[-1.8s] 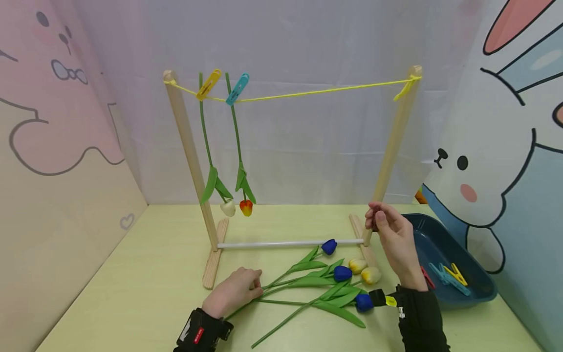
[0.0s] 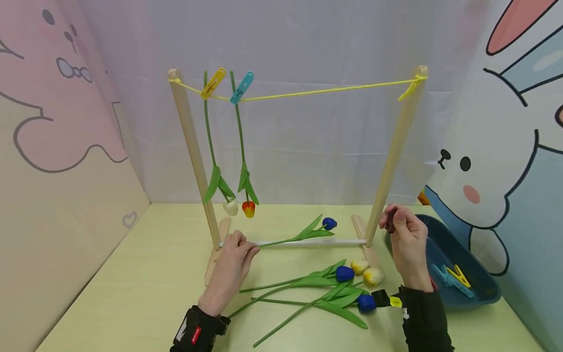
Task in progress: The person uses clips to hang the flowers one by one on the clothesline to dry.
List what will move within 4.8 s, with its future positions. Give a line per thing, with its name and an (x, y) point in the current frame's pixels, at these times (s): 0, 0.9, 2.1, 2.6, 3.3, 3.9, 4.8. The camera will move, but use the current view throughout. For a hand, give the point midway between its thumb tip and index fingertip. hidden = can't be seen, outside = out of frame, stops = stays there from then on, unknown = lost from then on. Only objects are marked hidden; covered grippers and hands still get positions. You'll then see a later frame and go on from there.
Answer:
blue tulip with green stem: (283, 242) (283, 233) (255, 234) (245, 238) (261, 179) (266, 156) (267, 145)
purple clothespin: (391, 221) (391, 221) (385, 222) (384, 220) (346, 170) (312, 118) (278, 84)
left hand: (258, 251) (253, 245) (224, 235) (224, 228) (259, 171) (265, 142) (267, 128)
right hand: (391, 211) (392, 210) (387, 211) (385, 209) (348, 158) (313, 106) (282, 63)

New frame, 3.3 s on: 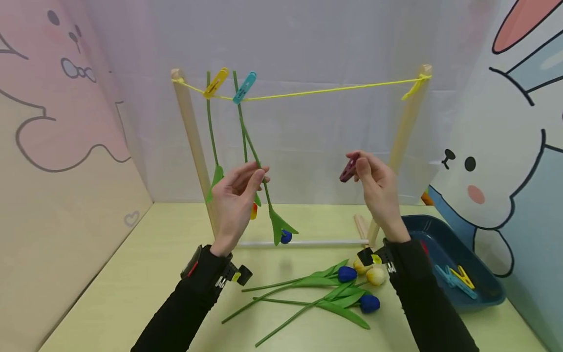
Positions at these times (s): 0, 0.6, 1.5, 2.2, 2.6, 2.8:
blue tulip with green stem: (263, 179) (268, 156) (270, 145) stops
purple clothespin: (348, 170) (315, 118) (281, 83) (269, 90) stops
left hand: (262, 171) (268, 142) (269, 128) stops
right hand: (351, 158) (316, 105) (285, 63) (273, 70) (269, 72) (268, 72)

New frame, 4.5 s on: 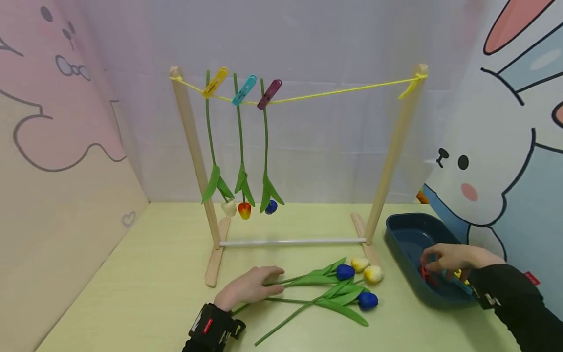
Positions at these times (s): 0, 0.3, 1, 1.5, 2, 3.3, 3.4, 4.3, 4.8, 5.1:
red clothespin: (427, 275) (424, 273) (425, 272) (425, 271) hidden (365, 216) (363, 214) (365, 226) (366, 226) (361, 224)

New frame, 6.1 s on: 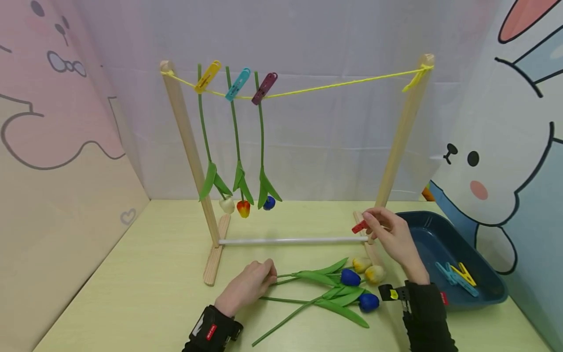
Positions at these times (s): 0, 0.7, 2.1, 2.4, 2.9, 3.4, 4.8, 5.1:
blue tulip with green stem: (298, 274) (293, 262) (283, 241) (282, 243) (274, 244) (276, 240) (281, 201) (284, 193)
red clothespin: (361, 227) (365, 224) (375, 221) (375, 222) (374, 222) (372, 221) (369, 213) (369, 206)
left hand: (275, 279) (270, 271) (266, 248) (265, 246) (266, 244) (265, 238) (281, 208) (286, 198)
right hand: (363, 217) (370, 213) (379, 213) (379, 213) (379, 213) (376, 211) (378, 204) (378, 201)

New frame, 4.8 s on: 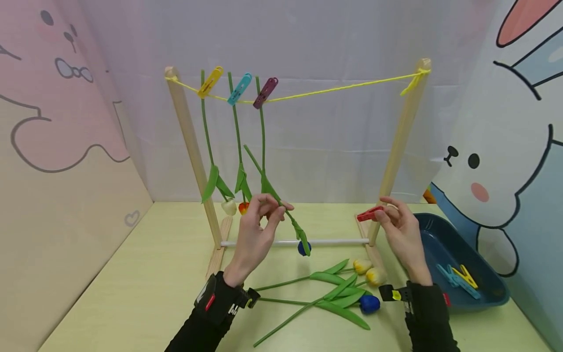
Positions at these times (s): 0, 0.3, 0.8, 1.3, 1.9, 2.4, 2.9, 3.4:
blue tulip with green stem: (281, 202) (285, 194) (291, 182) (293, 175) (294, 162) (296, 156) (296, 151) (297, 151)
red clothespin: (369, 214) (369, 207) (362, 181) (354, 146) (332, 108) (315, 86) (304, 84) (302, 89)
left hand: (281, 209) (286, 199) (290, 184) (293, 176) (291, 166) (295, 155) (296, 150) (298, 147)
right hand: (378, 206) (377, 202) (371, 178) (365, 143) (345, 102) (323, 72) (309, 69) (306, 71)

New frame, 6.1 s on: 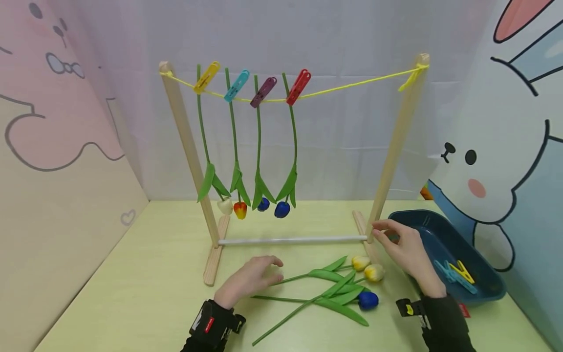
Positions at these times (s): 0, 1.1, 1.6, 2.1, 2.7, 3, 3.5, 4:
light blue clothespin: (445, 271) (445, 271) (439, 257) (433, 243) (389, 226) (377, 228) stops
left hand: (282, 272) (281, 277) (282, 278) (282, 277) (281, 276) (281, 275) (284, 281) (304, 306)

